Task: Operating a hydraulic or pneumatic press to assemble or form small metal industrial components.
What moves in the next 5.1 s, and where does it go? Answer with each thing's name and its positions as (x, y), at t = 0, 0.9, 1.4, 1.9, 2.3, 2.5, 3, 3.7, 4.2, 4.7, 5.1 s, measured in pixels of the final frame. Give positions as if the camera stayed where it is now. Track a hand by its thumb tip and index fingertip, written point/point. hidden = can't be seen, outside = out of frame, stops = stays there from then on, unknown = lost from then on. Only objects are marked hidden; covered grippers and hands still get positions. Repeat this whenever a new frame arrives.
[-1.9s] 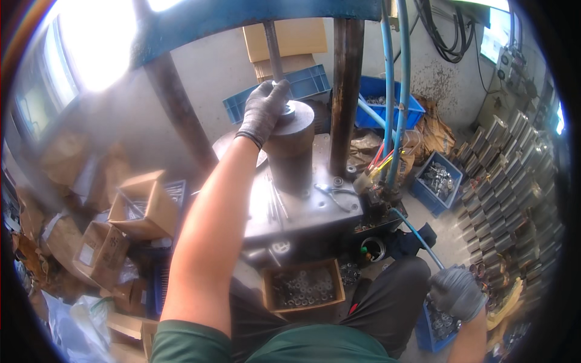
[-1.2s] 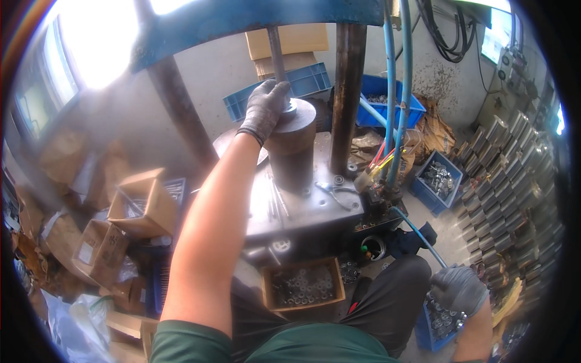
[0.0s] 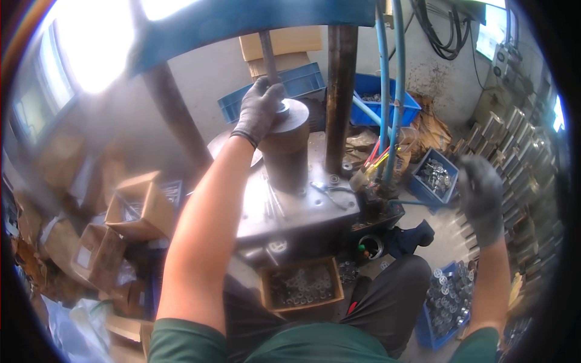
blue press lever with ball knob: (427, 203) (423, 190) (428, 214) (428, 216) (426, 217) (426, 219) (433, 231) stops
steel sleeve tube: (269, 55) (289, 187) (297, 213) stops
steel shaft assembly: (275, 93) (304, 238) (308, 255) (293, 253) (211, 214) (215, 209) stops
steel shaft assembly: hidden hidden hidden hidden hidden hidden (262, 249) (260, 247) (259, 246) (323, 225) (327, 225)
round perforated metal disc: (282, 109) (301, 217) (307, 259) hidden hidden hidden hidden hidden hidden hidden hidden
left hand: (280, 86)/(281, 84) (299, 221)/(310, 227) (302, 231)/(309, 238) (297, 255)/(302, 256) (208, 208)/(210, 210) (213, 209)/(215, 209) (268, 216)/(262, 206) (273, 235)/(274, 225) (263, 206)/(262, 201) (321, 244)/(322, 237) (328, 244)/(328, 238)
right hand: (463, 178)/(463, 169) (441, 137)/(449, 141) (453, 200)/(459, 192) (457, 209)/(463, 197) (451, 216)/(458, 202) (451, 220)/(456, 207) (381, 272)/(384, 256) (312, 208)/(308, 200) (322, 200)/(322, 196) (332, 198)/(326, 190) (334, 202)/(327, 190)

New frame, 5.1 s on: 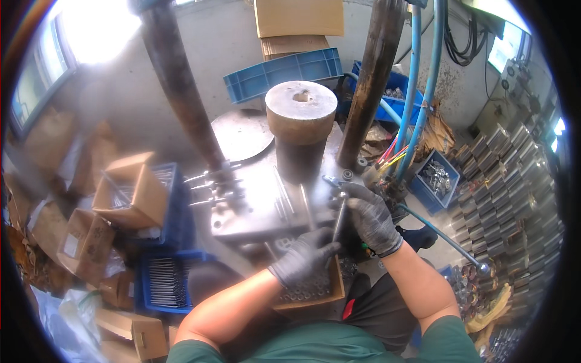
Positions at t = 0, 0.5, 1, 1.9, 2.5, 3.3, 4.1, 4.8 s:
steel shaft assembly: (340, 223) (338, 226) (331, 225) (383, 262) (357, 259) (348, 261) (353, 242) (311, 257)
round perforated metal disc: (284, 244) (284, 244) (284, 244) (284, 244) (280, 239) (316, 100) (316, 97) (315, 94)
left hand: (339, 244)/(336, 236) (339, 241)/(337, 232) (329, 237)/(329, 229) (276, 218)/(271, 216) (280, 235)/(279, 236) (295, 134)/(296, 103) (304, 145)/(301, 115) (325, 270)/(325, 267)
right hand: (351, 200)/(343, 186) (348, 199)/(337, 200) (334, 220)/(321, 218) (385, 266)/(382, 261) (364, 265)/(360, 259) (360, 266)/(352, 261) (351, 253)/(348, 246) (346, 240)/(341, 233)

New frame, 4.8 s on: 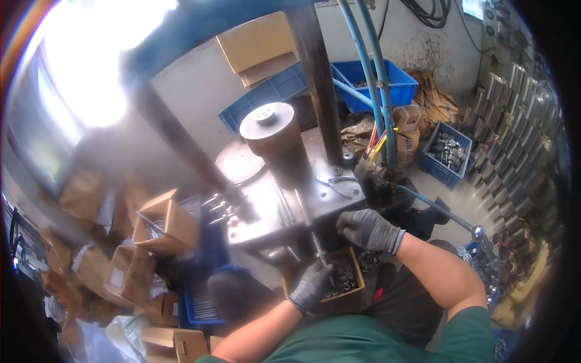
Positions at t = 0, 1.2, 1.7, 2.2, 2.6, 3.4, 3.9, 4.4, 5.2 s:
blue press lever with ball knob: (439, 210) (427, 199) (424, 170) (421, 165) (427, 172) (427, 222) (427, 220) (428, 219) (427, 202)
steel sleeve tube: (303, 208) (304, 206) (238, 149) (209, 73) (239, 51) (245, 55) (247, 54) stops
steel shaft assembly: (320, 253) (326, 237) (264, 188) (247, 103) (258, 96) (262, 95) stops
left hand: (335, 264)/(337, 261) (328, 236)/(330, 231) (276, 184)/(265, 169) (247, 98)/(236, 86) (260, 92)/(254, 80) (266, 95)/(268, 98) (267, 94)/(268, 96) (267, 93)/(269, 94) (250, 87)/(258, 90)
right hand: (343, 231)/(339, 226) (448, 203)/(448, 190) (442, 109)/(441, 94) (424, 107)/(427, 101) (439, 127)/(440, 118) (437, 277)/(447, 273) (440, 274)/(449, 272) (442, 273)/(450, 270) (454, 234)/(450, 220)

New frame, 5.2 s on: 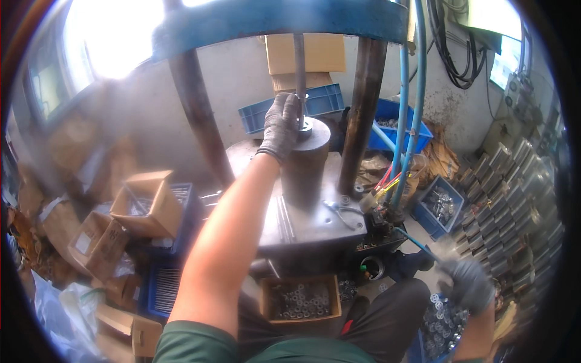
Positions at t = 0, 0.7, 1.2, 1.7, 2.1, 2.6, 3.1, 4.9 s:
blue press lever with ball knob: (421, 247) (417, 265) (421, 261) (421, 261) hidden hidden hidden (434, 262)
steel sleeve tube: (300, 64) (295, 70) (297, 74) (296, 76) hidden hidden hidden (307, 219)
steel shaft assembly: (301, 109) (301, 111) (302, 111) (301, 113) hidden hidden hidden (222, 221)
left hand: (293, 94)/(297, 99) (300, 98)/(302, 102) (301, 102)/(304, 106) (300, 103)/(302, 103) (287, 104)/(288, 100) (277, 103)/(276, 90) (289, 218)/(296, 213) (223, 226)/(220, 229)
right hand: (442, 279)/(442, 266) (423, 311)/(432, 310) (432, 303)/(436, 301) (434, 299)/(435, 291) (452, 204)/(458, 200) (438, 160)/(438, 161) (429, 174)/(428, 165) (343, 288)/(341, 279)

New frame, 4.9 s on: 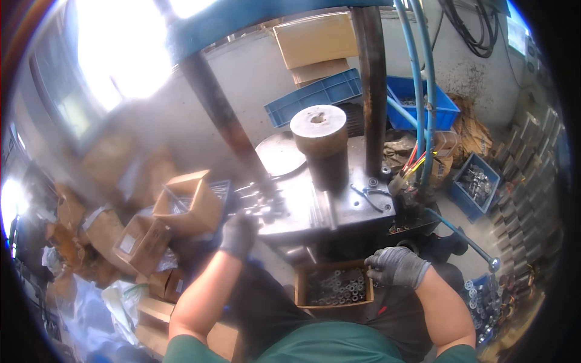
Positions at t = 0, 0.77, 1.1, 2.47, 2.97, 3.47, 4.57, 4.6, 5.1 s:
left hand: (256, 217)/(253, 220) (270, 206)/(270, 200) (299, 212)/(296, 204) (280, 207)/(281, 206) (363, 194)/(362, 193) (331, 257)/(339, 242) (337, 251)/(341, 242) stops
right hand: (370, 272)/(369, 263) (370, 286)/(369, 281) (311, 278)/(310, 276) (326, 297)/(327, 293) (334, 284)/(336, 280) (345, 205)/(341, 199) (345, 213)/(340, 217) (344, 213)/(340, 217) (322, 230)/(322, 227)

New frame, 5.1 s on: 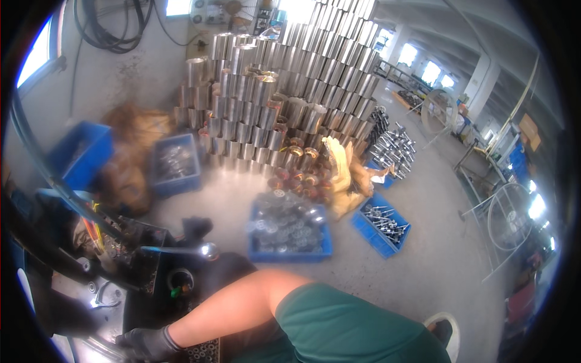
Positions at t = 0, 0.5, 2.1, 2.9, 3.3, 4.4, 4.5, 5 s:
left hand: (148, 354)/(141, 345) (151, 345)/(148, 344) (193, 362)/(186, 357) outside/(171, 353) (168, 354)/(166, 340) outside/(175, 356) outside/(179, 359) (180, 358)/(177, 354)
right hand: (128, 356)/(127, 351) (132, 345)/(129, 342) (297, 247)/(297, 242) (251, 234)/(251, 225) (257, 231)/(256, 225) (269, 230)/(267, 223) (257, 230)/(260, 226) (280, 251)/(286, 242)

